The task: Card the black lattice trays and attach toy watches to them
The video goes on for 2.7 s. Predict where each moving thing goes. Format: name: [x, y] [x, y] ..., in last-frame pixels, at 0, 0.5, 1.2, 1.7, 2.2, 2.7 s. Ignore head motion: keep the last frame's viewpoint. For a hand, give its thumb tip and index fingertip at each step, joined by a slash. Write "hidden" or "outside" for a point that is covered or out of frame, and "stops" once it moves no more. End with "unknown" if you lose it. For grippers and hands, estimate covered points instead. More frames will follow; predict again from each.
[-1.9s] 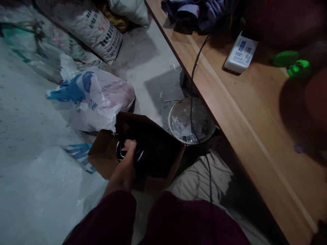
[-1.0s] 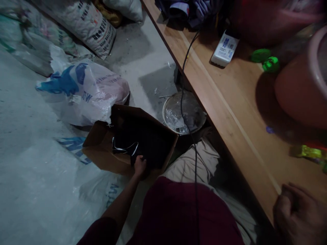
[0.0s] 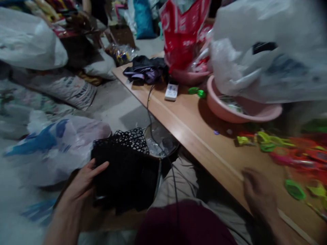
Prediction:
stack of black lattice trays: [122, 162] [240, 157] [244, 171] [244, 170] [262, 182] [262, 172]
left hand: [113, 163]/[110, 158] [231, 159]/[219, 144] [214, 179]/[233, 149] [211, 171]/[235, 156] [226, 179]/[257, 169] [238, 167]/[254, 166]
right hand: [246, 178]/[243, 173] [305, 170]/[277, 149] [281, 179]/[273, 170] [291, 181]/[279, 172] [277, 168]/[273, 161] [268, 168]/[272, 157]

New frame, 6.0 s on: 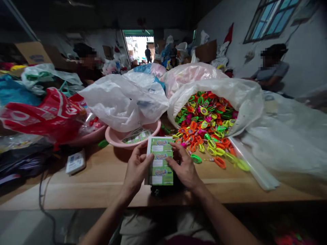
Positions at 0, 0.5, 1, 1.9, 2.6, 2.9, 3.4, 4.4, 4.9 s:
black lattice tray: hidden hidden hidden [166, 177] [169, 175] [170, 175] [105, 169] stops
sheet of green labels: [160, 161] [156, 170] [154, 179] [140, 210] [170, 213] [160, 228] [128, 218] [144, 209] [138, 203]
green label sticker: hidden hidden hidden [173, 179] [174, 172] [174, 170] [110, 169] stops
green label sticker: hidden hidden hidden hidden hidden hidden hidden [144, 199] [162, 186]
left hand: [156, 153]/[147, 142] [150, 171]/[147, 158] [152, 173]/[153, 175] [143, 185]/[140, 193] [169, 199]/[173, 206] [161, 200]/[163, 208] [129, 193]/[129, 198] [142, 189]/[141, 195] [133, 184]/[131, 194]
right hand: [167, 158]/[169, 145] [162, 168]/[160, 162] [160, 169]/[156, 165] [175, 171]/[175, 170] [173, 164]/[176, 159] [175, 156]/[178, 157] [137, 178]/[133, 171] [145, 195]/[138, 190] [165, 175]/[165, 175]

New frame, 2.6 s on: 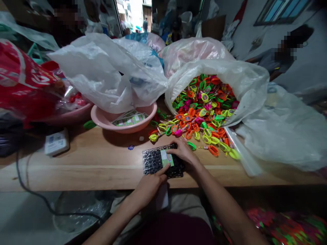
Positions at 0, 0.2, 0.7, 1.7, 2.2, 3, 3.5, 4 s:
black lattice tray: [162, 161] [164, 161] [92, 151] stops
black lattice tray: hidden hidden hidden [156, 169] [156, 169] [163, 167] [126, 166] [105, 156]
sheet of green labels: [161, 196] [151, 213] [117, 203] [135, 194] [129, 187] [160, 201] [104, 194] [116, 191]
green label sticker: [167, 158] [167, 156] [96, 153] [96, 153] [96, 153] [96, 153] [96, 153] hidden
green label sticker: hidden hidden hidden [135, 182] [156, 171] [169, 163] [126, 156] [106, 153]
left hand: [161, 183]/[165, 190] [154, 186]/[155, 193] [119, 180]/[119, 184] [133, 174]/[131, 180] [123, 169]/[121, 178] [159, 190]/[163, 192] [101, 178]/[102, 181] [111, 176]/[121, 180]
right hand: [167, 150]/[170, 146] [170, 143]/[172, 144] [127, 164]/[123, 156] [137, 180]/[128, 175] [159, 162]/[159, 162] [169, 153]/[172, 152] [137, 149]/[140, 147] [119, 173]/[116, 174]

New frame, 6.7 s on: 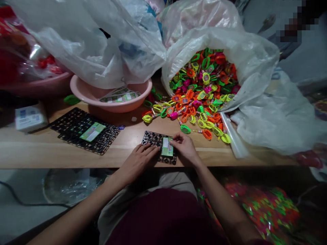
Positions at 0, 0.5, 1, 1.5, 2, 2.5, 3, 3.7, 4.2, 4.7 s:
stack of black lattice trays: [159, 148] [159, 148] [157, 148] [171, 148] [176, 147] [177, 148] [177, 147] [170, 150] stops
green toy watch: [185, 129] [185, 129] [184, 127] [177, 121] [188, 126] [171, 131] [159, 136] [152, 137] [152, 138] [150, 135]
orange toy watch: [207, 134] [207, 134] [207, 134] [207, 134] [207, 134] [207, 134] [207, 134] [195, 129] [163, 130] [157, 129]
left hand: [150, 158]/[160, 149] [147, 159]/[163, 152] [149, 137]/[150, 131] [158, 146]/[158, 134] unknown
right hand: [170, 142]/[173, 140] [177, 139]/[175, 140] [183, 126]/[179, 126] [174, 130]/[174, 128] [182, 132]/[180, 131] [165, 138]/[164, 137] [160, 144]/[155, 143] [194, 138]/[197, 133] [159, 139]/[158, 138] [175, 114]/[171, 113]

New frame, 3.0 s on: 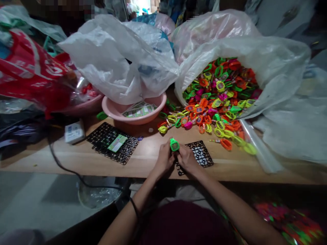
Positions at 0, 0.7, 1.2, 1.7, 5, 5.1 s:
stack of black lattice trays: [193, 157] [185, 160] [186, 162] [185, 160] [180, 162] [183, 159]
green toy watch: [174, 145] [168, 146] [168, 147] [165, 144] [163, 144] [162, 144]
orange toy watch: [226, 144] [211, 137] [178, 139] [172, 138] [168, 136] [168, 136]
magenta toy watch: [188, 125] [188, 125] [188, 125] [186, 123] [170, 142] [170, 142]
left hand: [172, 155]/[174, 143] [173, 152]/[171, 152] [171, 153]/[171, 149] [171, 151]/[170, 149] [176, 149]/[173, 150] [176, 148]/[173, 148]
right hand: [176, 154]/[170, 152] [210, 147]/[213, 142] [174, 149]/[173, 148] [188, 123]/[184, 121] [189, 147]/[185, 145] [203, 145]/[198, 144]

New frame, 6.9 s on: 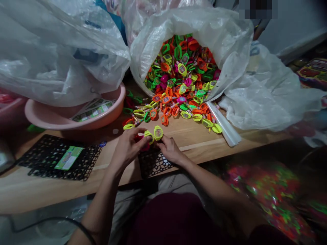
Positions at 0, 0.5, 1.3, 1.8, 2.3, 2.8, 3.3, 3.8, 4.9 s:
stack of black lattice trays: [155, 160] [155, 158] [155, 156] [153, 158] [154, 158] [149, 162] [153, 157] [150, 159] [147, 161]
green toy watch: hidden hidden hidden hidden hidden [115, 148] [114, 149] [115, 148] [106, 157]
yellow toy watch: [149, 137] [149, 136] [147, 137] [139, 139] [141, 139] hidden hidden hidden hidden
yellow toy watch: [158, 133] [155, 138] [150, 140] [144, 142] [144, 143] [144, 139] hidden hidden hidden
orange toy watch: hidden hidden hidden hidden [161, 122] [147, 135] [147, 135] [146, 135] [142, 135]
orange toy watch: hidden hidden hidden hidden hidden [165, 125] [162, 129] [156, 132] [163, 122]
left hand: [150, 136]/[147, 132] [149, 137]/[149, 135] [150, 141]/[149, 133] [143, 141]/[141, 128] [144, 141]/[143, 131] [149, 143]/[145, 124] [149, 139]/[146, 126] [148, 141]/[147, 130] [148, 137]/[145, 131]
right hand: [157, 144]/[153, 141] [161, 149]/[153, 147] [170, 108]/[166, 108] [179, 111]/[176, 107] [155, 132]/[154, 130] [151, 146]/[145, 144] [166, 134]/[167, 131] [158, 142]/[151, 140] [171, 121]/[166, 118]

